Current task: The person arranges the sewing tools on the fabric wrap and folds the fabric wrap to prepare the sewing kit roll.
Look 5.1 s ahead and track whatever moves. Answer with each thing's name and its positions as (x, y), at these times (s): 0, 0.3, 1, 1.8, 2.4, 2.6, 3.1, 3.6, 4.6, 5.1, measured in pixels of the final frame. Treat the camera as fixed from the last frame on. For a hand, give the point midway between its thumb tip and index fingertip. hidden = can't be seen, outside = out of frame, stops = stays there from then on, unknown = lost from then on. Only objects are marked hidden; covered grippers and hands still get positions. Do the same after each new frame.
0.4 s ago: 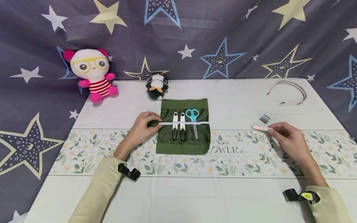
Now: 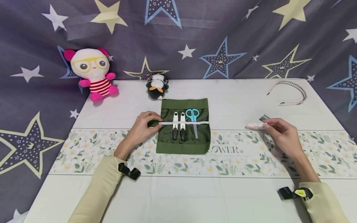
small pink sewing tool: (255, 126) (249, 122) (224, 110) (192, 99) (172, 100) (169, 106) (167, 114) stops
right hand: (260, 123) (252, 119) (227, 106) (194, 92) (173, 94) (168, 99) (165, 108) stops

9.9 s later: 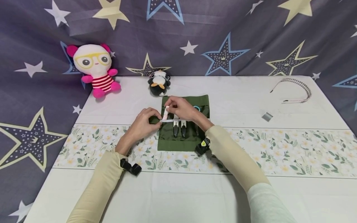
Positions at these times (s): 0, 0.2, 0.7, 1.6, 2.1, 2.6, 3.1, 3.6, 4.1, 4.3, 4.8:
small pink sewing tool: (166, 114) (166, 114) (164, 117) (164, 120) stops
left hand: (158, 121) (159, 121) (158, 121) (158, 121) (158, 121) (158, 121) (159, 119) (169, 118) (183, 118) (189, 118) (196, 120)
right hand: (163, 108) (162, 108) (161, 111) (160, 115) (160, 116) (165, 111) (198, 105) (245, 105) (264, 113) stops

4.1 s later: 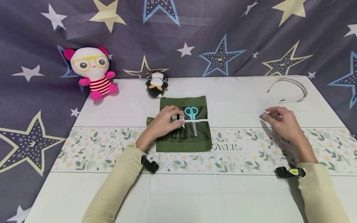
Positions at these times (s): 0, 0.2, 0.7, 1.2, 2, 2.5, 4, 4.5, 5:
gray thread spool: (264, 116) (265, 116) (262, 116) (239, 114) (206, 114) (203, 115) stops
left hand: (181, 119) (187, 119) (194, 121) stops
right hand: (261, 113) (263, 116) (260, 115) (236, 113) (204, 112) (199, 112) stops

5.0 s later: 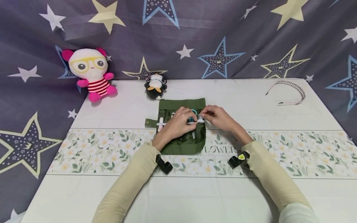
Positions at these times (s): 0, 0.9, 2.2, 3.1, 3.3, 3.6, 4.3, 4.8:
left hand: (193, 122) (193, 122) (193, 123) (193, 123) (193, 123) (193, 124) (193, 124) (184, 124)

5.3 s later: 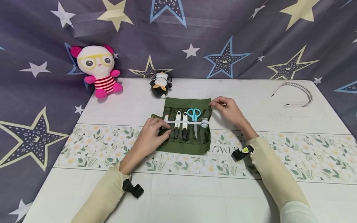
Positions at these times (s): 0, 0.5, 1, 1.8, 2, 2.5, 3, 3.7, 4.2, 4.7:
green fabric wrap: (185, 126) (185, 126) (185, 125) (188, 125) (191, 124) (199, 122) (200, 122) (201, 122) (201, 121) (200, 118)
small pink sewing tool: (166, 121) (166, 121) (166, 121) (170, 116) (175, 111) (192, 105) (198, 104) stops
gray thread spool: (205, 123) (205, 123) (205, 123) (207, 128) (208, 131) (206, 135) (202, 136) (202, 136) (202, 134) hidden
left hand: (167, 129) (155, 140) (155, 148) (153, 137) (154, 126) (165, 107) (168, 102) (176, 140) (173, 137) (172, 127)
right hand: (208, 104) (208, 100) (205, 98) (215, 104) (222, 112) (231, 134) (227, 142) (223, 143) (223, 139) (223, 127)

